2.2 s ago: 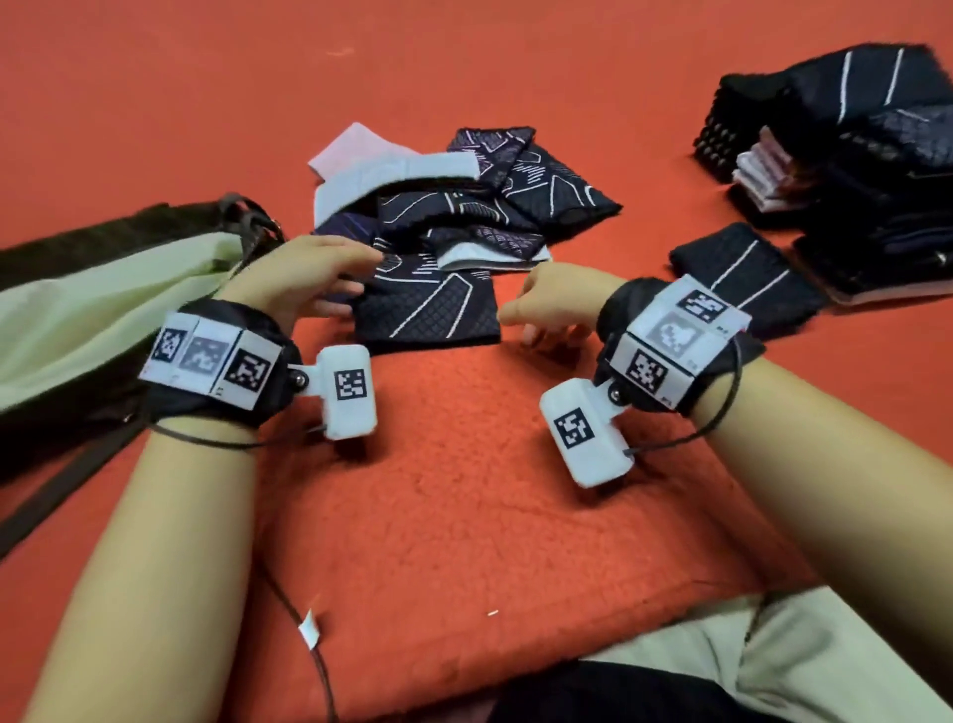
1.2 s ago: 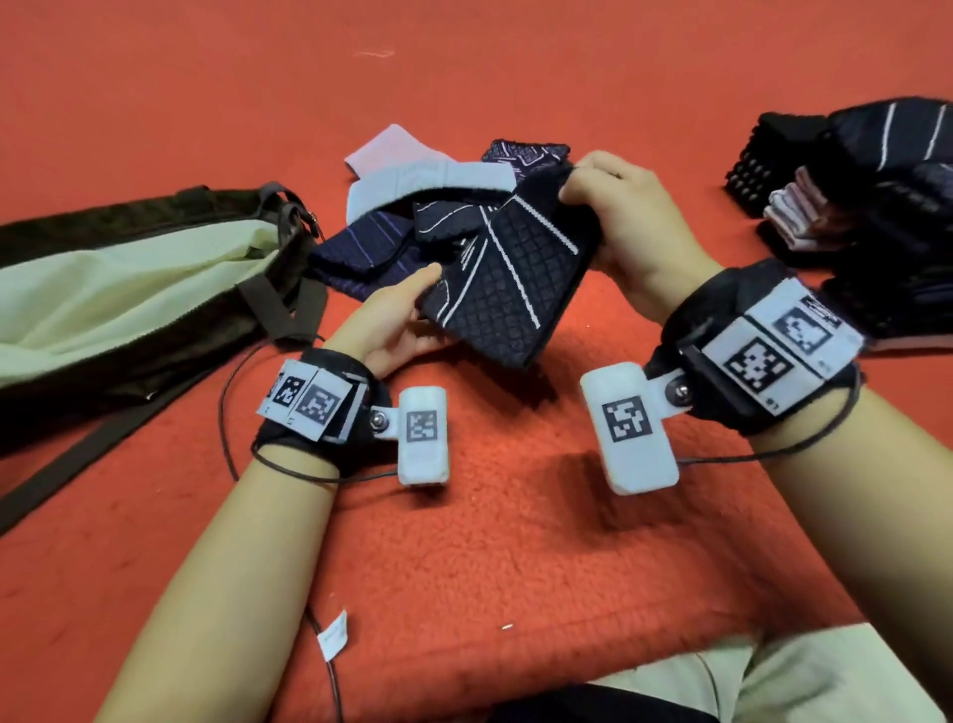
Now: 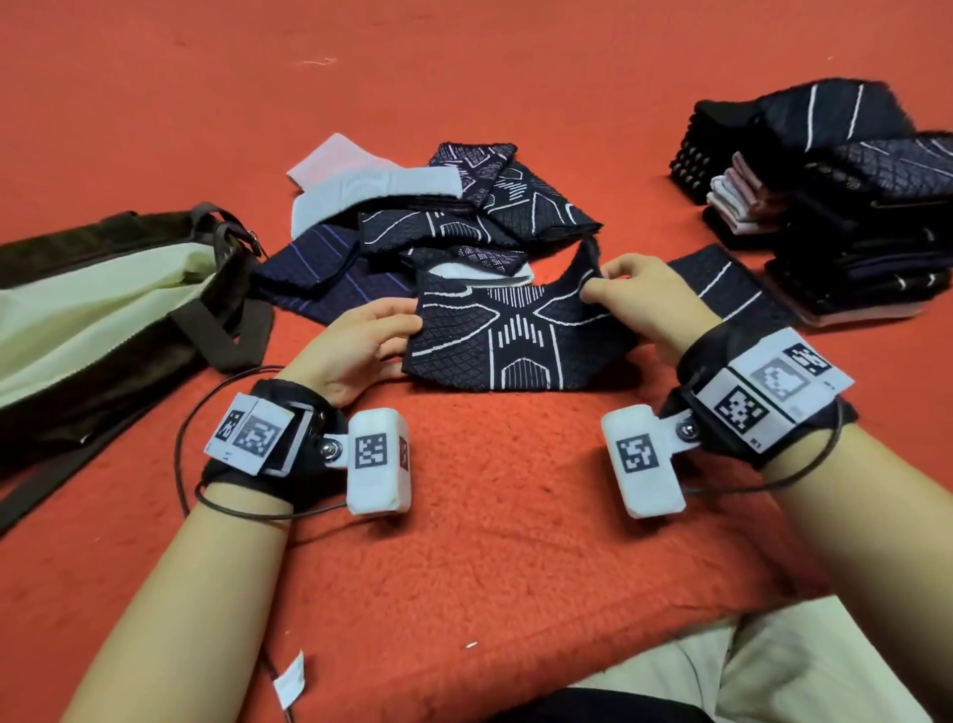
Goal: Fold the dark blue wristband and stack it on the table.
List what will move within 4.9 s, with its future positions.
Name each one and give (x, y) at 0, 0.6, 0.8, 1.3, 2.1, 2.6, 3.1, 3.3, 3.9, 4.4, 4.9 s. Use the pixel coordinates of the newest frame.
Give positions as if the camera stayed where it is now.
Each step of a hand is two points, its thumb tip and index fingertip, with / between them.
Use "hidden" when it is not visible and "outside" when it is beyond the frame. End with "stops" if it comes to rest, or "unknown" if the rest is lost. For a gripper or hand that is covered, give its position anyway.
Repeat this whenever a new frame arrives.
black wristband with white stripes: (517, 331) (479, 335) (476, 334) (482, 333) (542, 350) (535, 328) (527, 332) (530, 329) (707, 268) (735, 286) (728, 287)
left hand: (421, 324)/(437, 310) (423, 321)/(432, 310) (423, 320)/(433, 309) (445, 304)/(450, 307) (554, 313)/(559, 323) (544, 263)/(534, 274) (518, 283)/(510, 282) (521, 269)/(515, 262) (660, 211)/(661, 205) (693, 236)/(696, 232) (690, 240)/(694, 242)
right hand: (577, 290)/(585, 283) (484, 323)/(500, 304) (481, 322)/(488, 309) (489, 365)/(484, 306) (566, 347)/(582, 301) (554, 363)/(562, 317) (551, 365)/(553, 322) (555, 359)/(554, 321) (745, 284)/(751, 273) (763, 301)/(767, 289) (759, 301)/(766, 288)

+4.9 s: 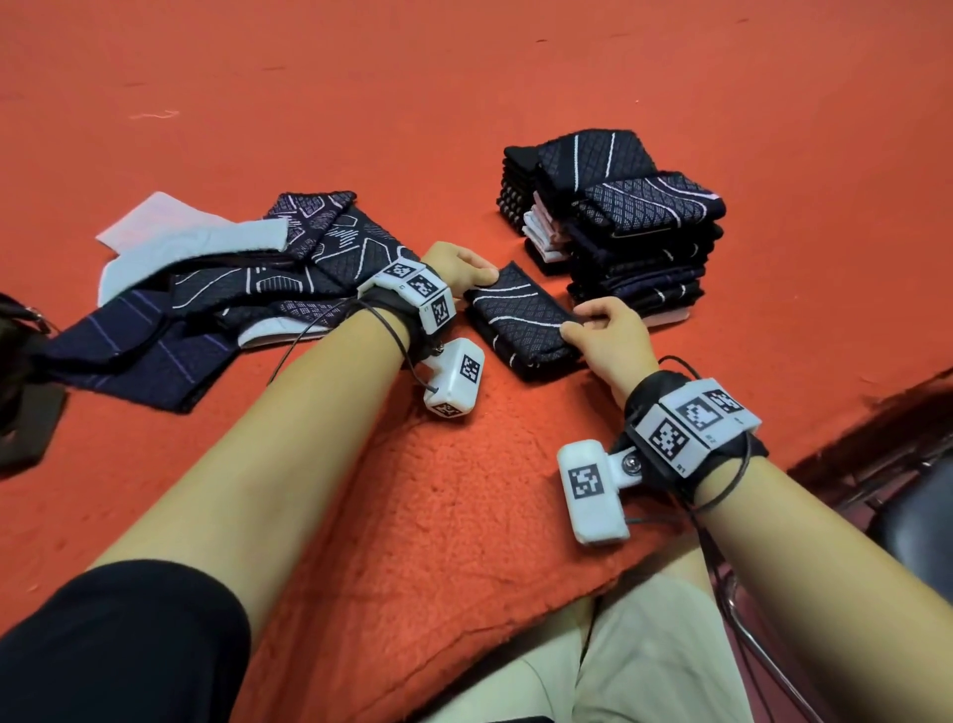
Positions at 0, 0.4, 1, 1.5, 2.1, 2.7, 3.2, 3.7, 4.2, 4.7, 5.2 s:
dark blue wristband with purple stripes: (141, 350) (141, 350) (141, 350) (141, 350) (115, 343) (251, 385) (303, 353) (188, 203) (194, 278) (178, 139) (242, 287)
left hand: (499, 274)/(501, 276) (485, 263)/(491, 261) (266, 281)/(271, 286) (118, 374)/(118, 385) (116, 362)/(78, 381) (203, 389)/(185, 346) (228, 359)/(232, 351) (160, 223)/(258, 278) (145, 173)/(192, 183) (29, 62)/(124, 63) (77, 280)/(121, 267)
right hand: (558, 324)/(565, 311) (573, 312)/(574, 301) (373, 319)/(358, 325) (241, 374)/(242, 382) (145, 353)/(165, 365) (323, 390)/(326, 365) (340, 301)/(340, 300) (185, 76)/(174, 81) (183, 177)/(155, 205) (308, 233)/(253, 261) (373, 269)/(367, 255)

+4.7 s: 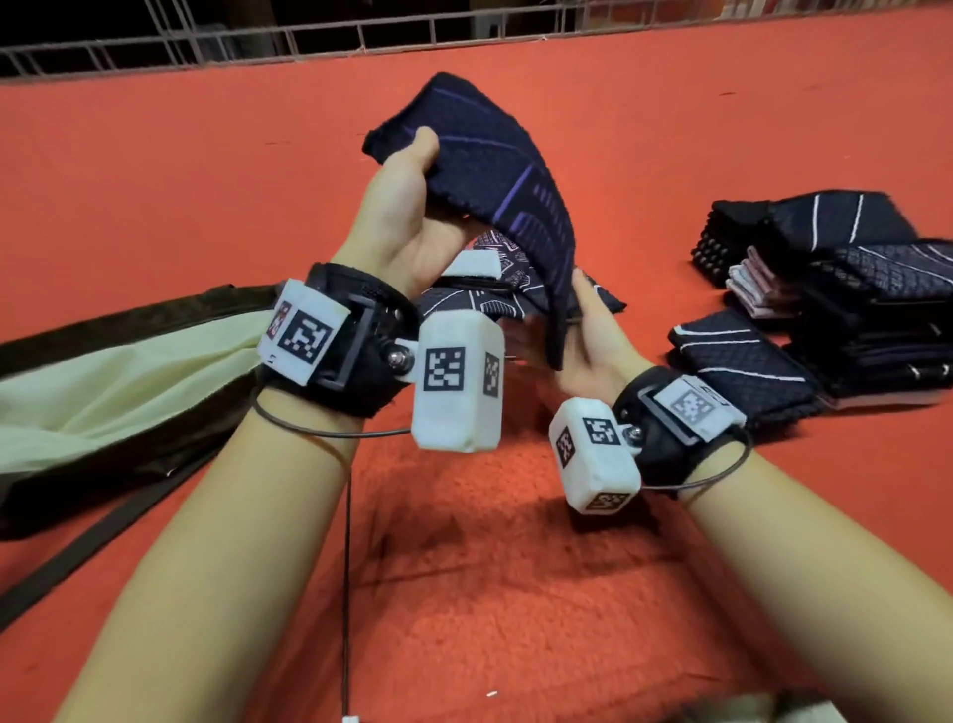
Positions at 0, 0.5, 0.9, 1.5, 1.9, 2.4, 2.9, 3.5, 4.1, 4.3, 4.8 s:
dark blue wristband with purple stripes: (499, 186) (501, 307) (504, 383) (471, 392) (503, 396) (566, 401) (560, 401) (512, 403) (504, 399) (514, 391) (526, 380)
left hand: (431, 131)/(484, 131) (386, 285)/(415, 279) (415, 347)/(433, 347) (437, 372)/(447, 362) (432, 378)/(437, 344) (545, 396)/(523, 359) (542, 427)/(546, 366) (492, 437)/(494, 401) (492, 396)/(473, 409) (486, 414)/(473, 415) (490, 376)/(523, 371)
right hand: (560, 267)/(513, 285) (605, 304)/(606, 291) (591, 376)/(604, 373) (490, 358)/(502, 335) (563, 374)/(571, 363) (584, 387)/(579, 384) (584, 386)/(578, 378) (497, 363)/(512, 366) (508, 401)/(485, 369) (534, 369)/(525, 352) (530, 317)/(537, 329)

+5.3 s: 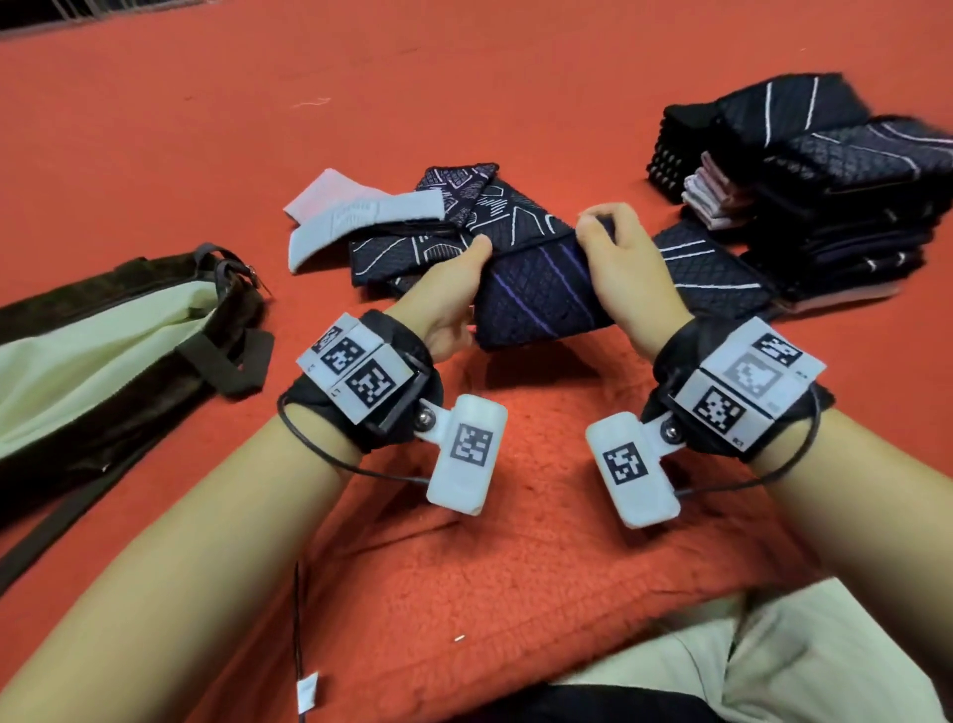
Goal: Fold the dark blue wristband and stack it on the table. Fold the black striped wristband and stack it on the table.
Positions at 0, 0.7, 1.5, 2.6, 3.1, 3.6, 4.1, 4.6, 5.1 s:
dark blue wristband with purple stripes: (541, 291) (698, 251) (706, 279) (695, 256) (712, 263) stops
black wristband with pink stripes: (463, 277) (463, 277) (463, 277) (463, 277) (463, 277) (463, 277) (468, 221) (454, 151) (477, 143)
left hand: (491, 240)/(522, 265) (685, 200)/(671, 209) (689, 231)/(674, 236) (645, 212)/(645, 227) (453, 232)/(462, 236) (418, 283)/(409, 287) (457, 233)/(450, 216) (400, 81)/(394, 68) (363, 171)/(359, 172)
right hand: (582, 215)/(574, 215) (757, 218)/(765, 241) (773, 278)/(764, 286) (700, 272)/(719, 251) (546, 253)/(538, 245) (469, 300)/(487, 271) (484, 186)/(477, 191) outside outside

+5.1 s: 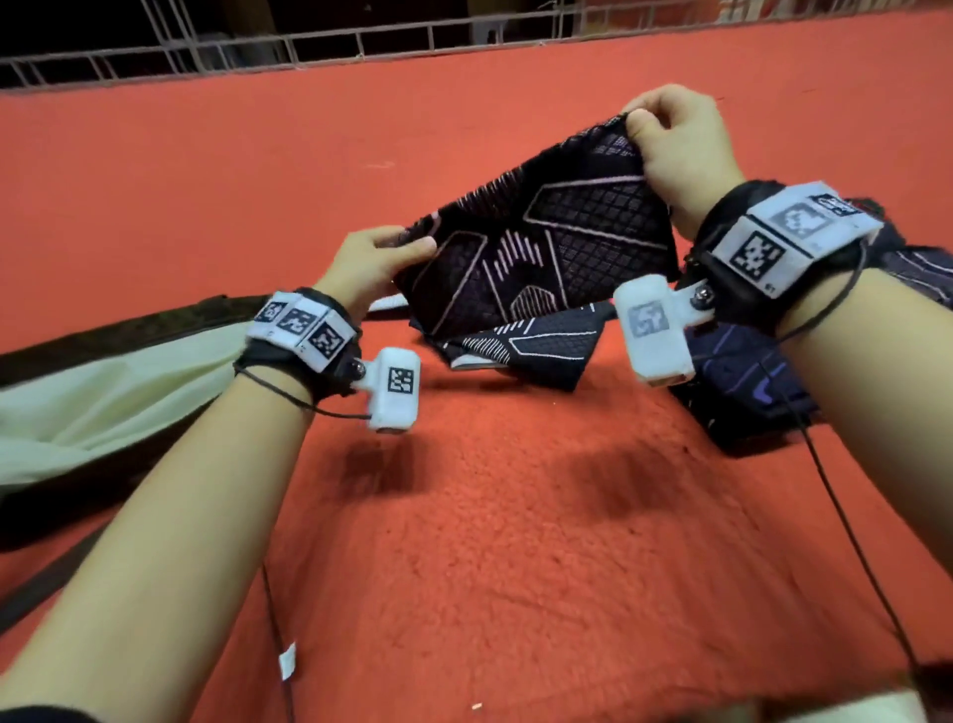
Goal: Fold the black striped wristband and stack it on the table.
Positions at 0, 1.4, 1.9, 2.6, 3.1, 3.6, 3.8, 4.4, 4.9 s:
black wristband with pink stripes: (536, 236) (451, 427) (449, 425) (485, 425) (499, 437) (497, 427) (497, 430) (593, 345) (762, 344)
left hand: (432, 248)/(429, 248) (393, 400)/(405, 386) (392, 396)/(402, 386) (474, 389)/(459, 382) (520, 404)/(522, 414) (526, 375)/(506, 385) (528, 368)/(489, 376) (588, 272)/(588, 281) (720, 292)/(722, 290)
right hand: (628, 123)/(612, 125) (463, 398)/(477, 372) (460, 451)/(452, 400) (466, 450)/(472, 405) (509, 427)/(523, 434) (517, 451)/(527, 427) (518, 452)/(526, 429) (636, 363)/(621, 363) (822, 338)/(830, 340)

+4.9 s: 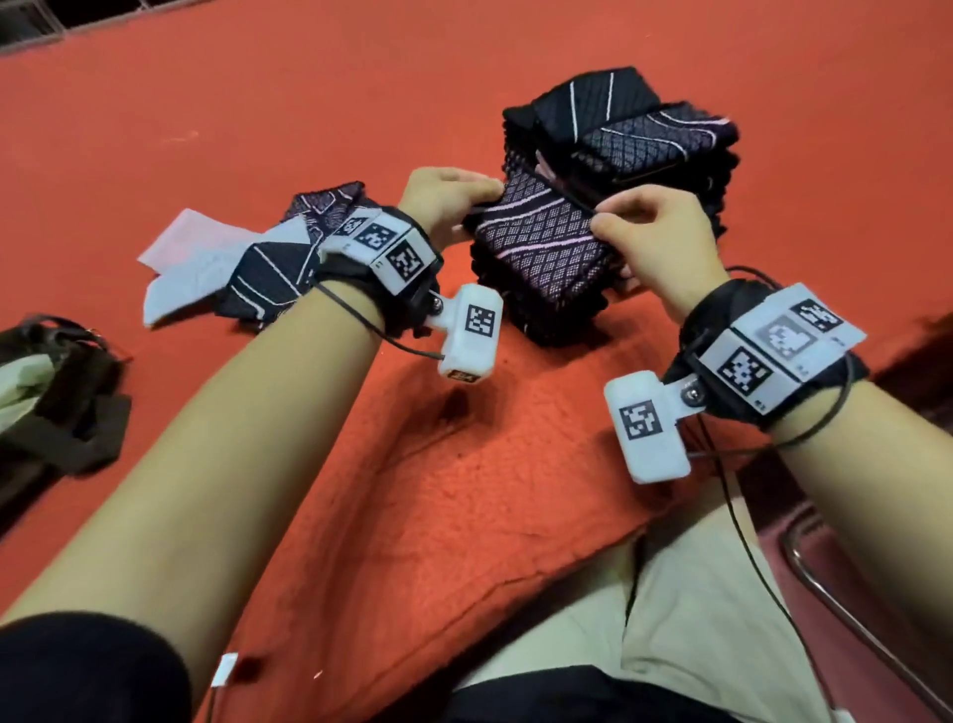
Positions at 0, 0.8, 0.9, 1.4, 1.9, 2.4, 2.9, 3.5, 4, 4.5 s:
black wristband with white geometric pattern: (276, 283) (276, 283) (276, 283) (276, 283) (276, 283) (309, 286) (280, 322) (283, 347) (251, 360) (255, 352)
left hand: (501, 195)/(498, 193) (511, 211)/(505, 208) (510, 209)/(506, 207) (436, 181)/(447, 183) (278, 293)/(276, 301) (241, 284)/(227, 300) (203, 343)/(206, 329) (209, 360)/(208, 349) stops
right hand: (588, 218)/(590, 218) (592, 241)/(582, 238) (592, 240)/(584, 237) (531, 205)/(520, 198) (379, 296)/(392, 279) (379, 287)/(389, 293) (378, 297)/(386, 297) (371, 306)/(374, 295) (279, 342)/(288, 327) (295, 381)/(284, 322)

